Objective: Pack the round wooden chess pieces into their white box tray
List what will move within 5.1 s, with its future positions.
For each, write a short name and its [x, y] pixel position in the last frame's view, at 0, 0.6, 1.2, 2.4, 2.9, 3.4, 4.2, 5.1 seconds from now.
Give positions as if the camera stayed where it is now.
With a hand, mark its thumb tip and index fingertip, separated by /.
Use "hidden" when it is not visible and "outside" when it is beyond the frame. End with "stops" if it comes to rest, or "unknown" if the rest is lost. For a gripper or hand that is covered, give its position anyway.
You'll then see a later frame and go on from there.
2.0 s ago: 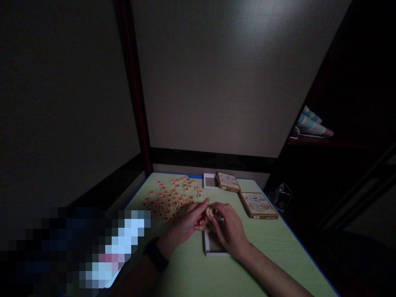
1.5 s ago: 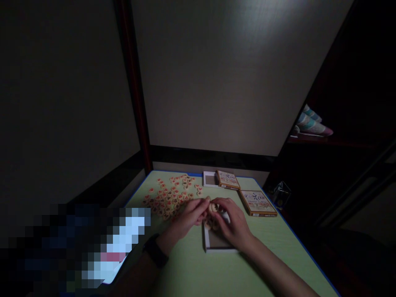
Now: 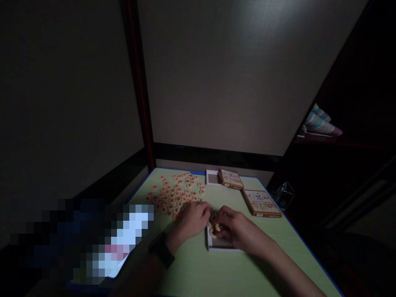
round wooden chess piece: [217, 227] [213, 233] stops
left hand: [207, 210]/[211, 215] [207, 213]/[213, 212] [207, 216]/[212, 216] [158, 207]/[160, 209] [159, 205]/[165, 203] [162, 208]/[166, 209] [168, 206]/[174, 208] [198, 199]/[197, 199]
right hand: [221, 234]/[213, 230] [219, 239]/[213, 231] [222, 237]/[216, 235] [227, 205]/[223, 204] [227, 206]/[223, 205] [227, 207]/[222, 207] [226, 207]/[222, 207] [224, 197]/[221, 196]

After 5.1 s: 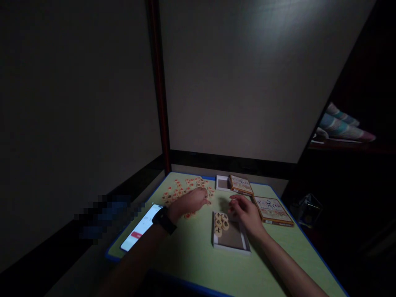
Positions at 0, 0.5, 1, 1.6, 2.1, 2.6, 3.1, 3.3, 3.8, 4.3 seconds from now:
round wooden chess piece: hidden hidden [221, 201] [226, 207] [228, 207] [229, 206] [233, 222] [231, 226] [226, 235] [226, 235]
left hand: [207, 200]/[206, 200] [226, 202]/[227, 201] [221, 205]/[224, 200] [228, 212]/[231, 203] [222, 211]/[226, 210] [223, 212]/[225, 211] [214, 209]/[219, 203] [211, 205]/[217, 202] [211, 205]/[217, 205] [213, 206]/[217, 207]
right hand: [231, 200]/[229, 200] [233, 200]/[231, 197] [231, 201]/[230, 198] [228, 204]/[229, 203] [224, 208]/[226, 206] [226, 208]/[224, 203] [234, 225]/[231, 226] [228, 239]/[221, 236] [233, 237]/[227, 234] [232, 234]/[224, 233]

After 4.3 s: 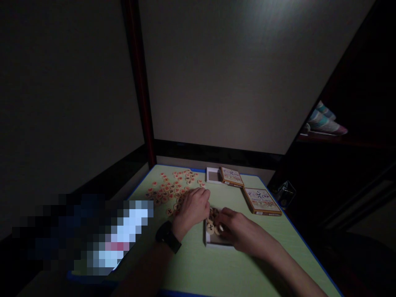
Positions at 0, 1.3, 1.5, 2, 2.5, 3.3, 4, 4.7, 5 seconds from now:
left hand: [204, 201]/[208, 202] [204, 202]/[208, 203] [203, 200]/[207, 202] [170, 204]/[172, 204] [166, 210]/[170, 210] [177, 202]/[181, 200] [175, 199]/[182, 199] [219, 202]/[224, 198] [217, 204]/[220, 198]
right hand: [224, 230]/[216, 229] [221, 236]/[214, 228] [221, 225]/[218, 221] [228, 198]/[224, 194] [227, 198]/[223, 196] [226, 199]/[222, 197] [227, 199]/[223, 197] [224, 205]/[220, 193] [224, 207]/[221, 193]

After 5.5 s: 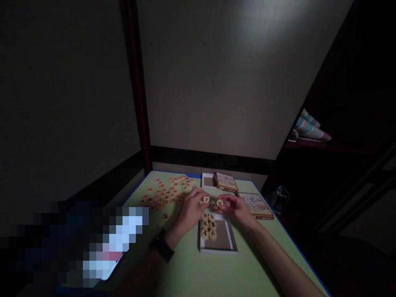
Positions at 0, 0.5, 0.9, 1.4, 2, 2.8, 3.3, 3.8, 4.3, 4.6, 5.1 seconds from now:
round wooden chess piece: [206, 199] [209, 201] [213, 204] [213, 206] [218, 205] [215, 208] [217, 211] hidden hidden hidden [206, 242]
left hand: [205, 203]/[210, 199] [215, 207]/[208, 199] [214, 207]/[213, 199] [213, 203]/[216, 202] [213, 202]/[212, 201] [215, 206]/[211, 201] [211, 196]/[206, 197] [205, 204]/[203, 208] stops
right hand: [219, 207]/[218, 201] [217, 206]/[215, 198] [216, 208]/[211, 199] [212, 211]/[210, 202] [216, 208]/[215, 203] [214, 213]/[211, 202] [216, 217]/[212, 210] [218, 243]/[216, 240] [213, 245]/[210, 245] [210, 248]/[206, 250] [229, 228]/[224, 226]

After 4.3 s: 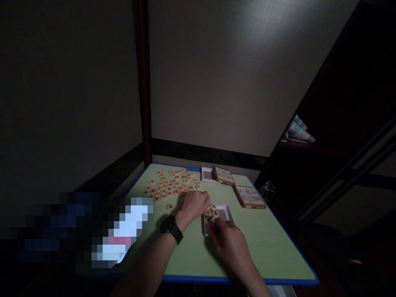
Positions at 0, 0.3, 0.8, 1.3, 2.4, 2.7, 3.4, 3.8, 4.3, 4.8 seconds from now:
right hand: [215, 231]/[213, 231] [214, 233]/[210, 235] [229, 216]/[224, 214] [223, 219]/[213, 215] [221, 212]/[217, 213] [221, 213]/[215, 215] [224, 219]/[216, 218] [225, 228]/[216, 225] stops

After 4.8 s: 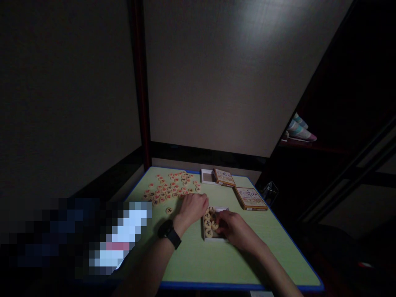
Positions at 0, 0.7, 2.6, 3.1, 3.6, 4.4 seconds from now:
left hand: [206, 199]/[203, 203] [179, 183]/[182, 184] [149, 192]/[153, 190] [140, 195]/[146, 194] [147, 204]/[151, 201] [156, 195]/[160, 197]
right hand: [224, 231]/[217, 228] [224, 192]/[224, 196] [222, 199]/[221, 201] stops

